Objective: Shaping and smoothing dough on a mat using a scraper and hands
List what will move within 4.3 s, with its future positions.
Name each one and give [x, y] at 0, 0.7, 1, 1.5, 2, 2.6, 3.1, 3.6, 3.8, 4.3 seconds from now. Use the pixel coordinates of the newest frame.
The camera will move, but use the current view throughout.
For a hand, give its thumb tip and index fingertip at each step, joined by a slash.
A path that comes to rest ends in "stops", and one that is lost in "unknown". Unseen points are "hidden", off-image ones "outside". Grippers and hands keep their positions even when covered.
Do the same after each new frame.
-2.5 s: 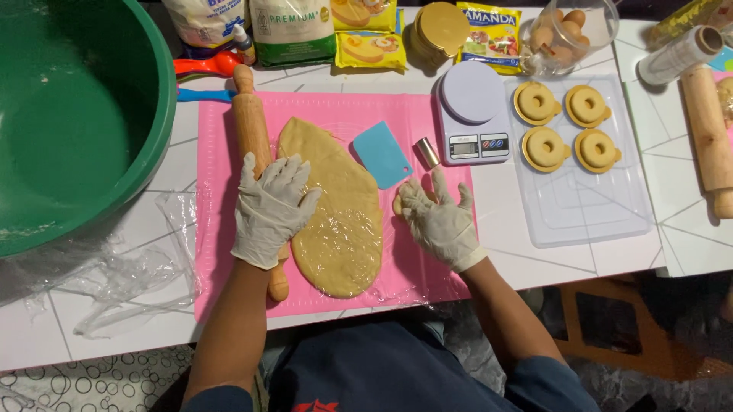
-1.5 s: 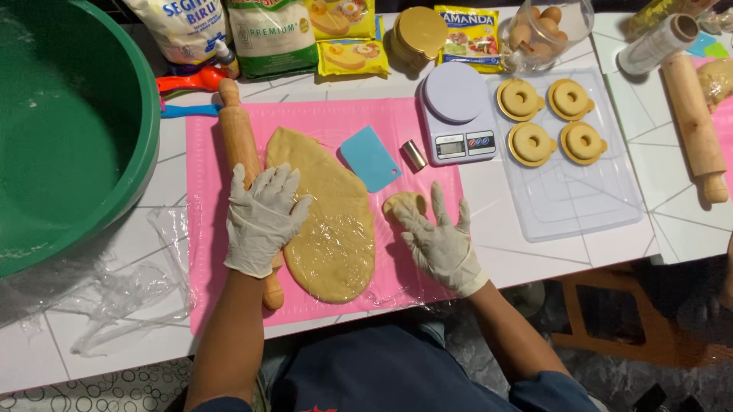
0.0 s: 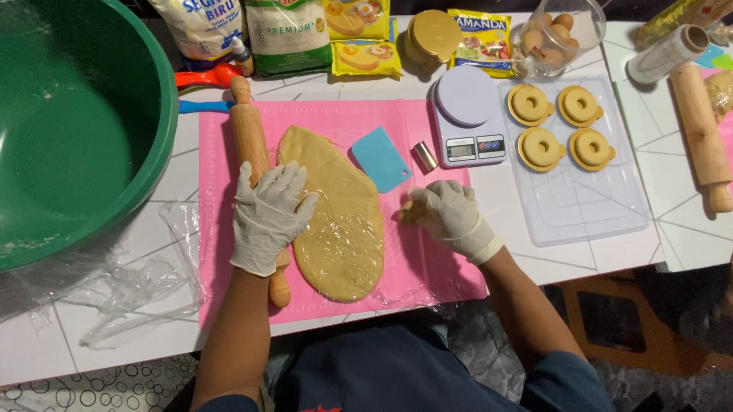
right hand: [411, 219]/[415, 199] [395, 238]/[398, 202] [402, 237]/[396, 208] [407, 247]/[400, 221] [423, 246]/[415, 220] [436, 232]/[427, 206] [437, 227]/[431, 203] [437, 212]/[426, 191] [425, 217]/[416, 193] [418, 216]/[407, 194]

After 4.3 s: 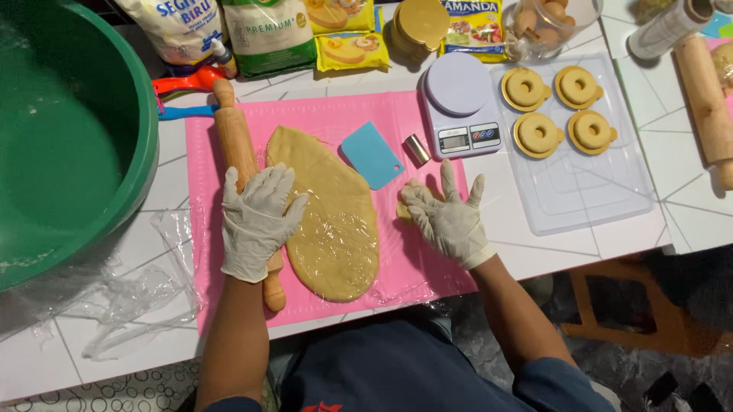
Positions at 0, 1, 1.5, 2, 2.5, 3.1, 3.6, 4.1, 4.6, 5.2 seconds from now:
right hand: [413, 212]/[401, 190] [408, 239]/[395, 215] [419, 234]/[410, 210] [437, 223]/[427, 199] [452, 209]/[437, 183] [437, 217]/[430, 189] [424, 212]/[413, 189] [408, 214]/[397, 191] [397, 238]/[389, 208] [426, 226]/[416, 200]

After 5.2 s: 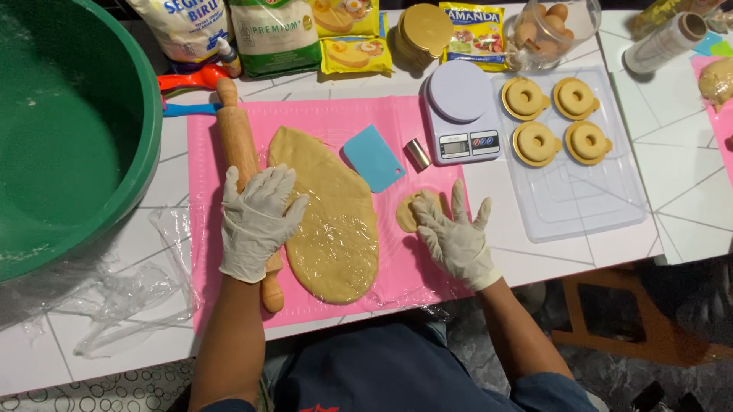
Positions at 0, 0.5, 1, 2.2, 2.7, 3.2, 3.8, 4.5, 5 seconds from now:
small piece of yellow dough: [418, 211] [413, 210] [410, 213] [424, 198] [425, 197] [417, 202] [421, 198] [417, 193] [421, 199]
right hand: [424, 230]/[415, 204] [421, 218]/[413, 191] [417, 224]/[403, 196] [414, 237]/[414, 196] [411, 219]/[407, 195] [418, 203]/[404, 182] [428, 216]/[426, 186] [411, 203]/[407, 176] [403, 227]/[400, 197]

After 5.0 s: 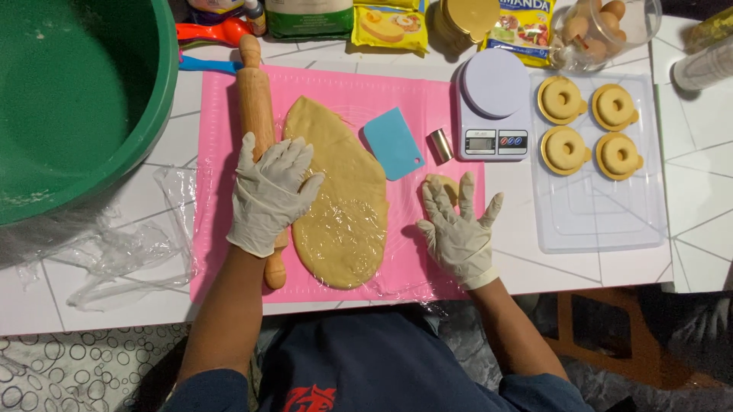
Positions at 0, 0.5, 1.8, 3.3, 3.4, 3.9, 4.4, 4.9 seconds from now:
small piece of yellow dough: [442, 191] [437, 190] [439, 190] [438, 189] [438, 190] [437, 188] [439, 189] [470, 188]
right hand: [419, 218]/[420, 186] [448, 217]/[443, 186] [436, 203]/[429, 172] [444, 213]/[438, 185] [444, 216]/[440, 188] [448, 200]/[447, 174] [423, 208]/[435, 187] [491, 171]/[463, 150]

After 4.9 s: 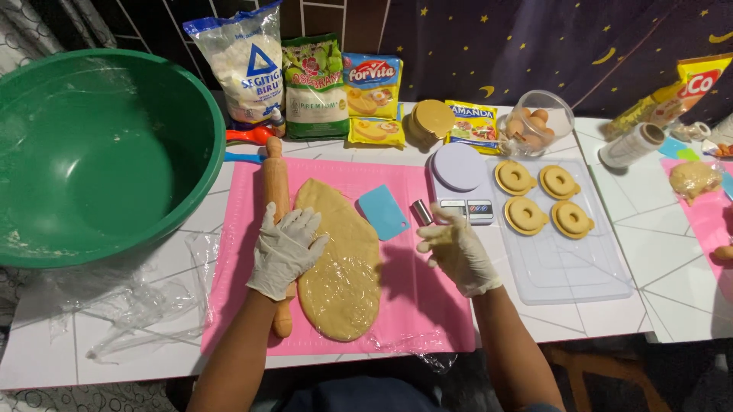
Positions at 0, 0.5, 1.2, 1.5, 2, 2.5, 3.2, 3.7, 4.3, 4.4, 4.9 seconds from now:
small piece of yellow dough: [444, 239] [413, 217] [400, 214] [412, 219] [413, 227] [414, 220] [414, 218] [426, 228] stops
left hand: [328, 238]/[319, 216] [328, 219]/[323, 197] [321, 220]/[313, 199] stops
right hand: [457, 224]/[436, 212] [404, 215]/[389, 190] [403, 220]/[391, 190] [417, 205]/[404, 205] [406, 220]/[395, 208] [412, 218]/[408, 203] [413, 220]/[407, 195] [418, 211]/[418, 219] [426, 203]/[423, 220] [420, 208]/[418, 210] [416, 211]/[418, 215]

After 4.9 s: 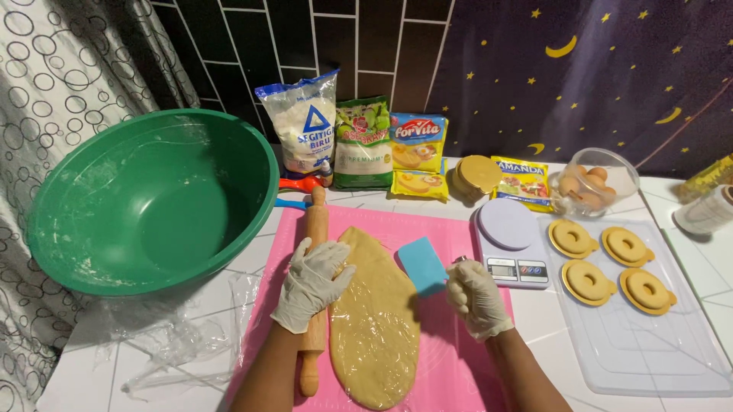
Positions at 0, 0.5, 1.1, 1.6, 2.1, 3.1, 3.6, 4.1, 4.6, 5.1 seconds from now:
small piece of yellow dough: [464, 287] [463, 283] [465, 285] [466, 280] [458, 273] [465, 291] [468, 288] [462, 288] [453, 269] [469, 288]
right hand: [457, 267]/[459, 272] [462, 271]/[454, 259] [462, 273]/[451, 262] [455, 277]/[451, 262] [462, 271]/[448, 255] [478, 257]/[458, 277] [469, 268]/[454, 264] [459, 281]/[447, 263] [469, 261]/[452, 245] [475, 267]/[465, 282]

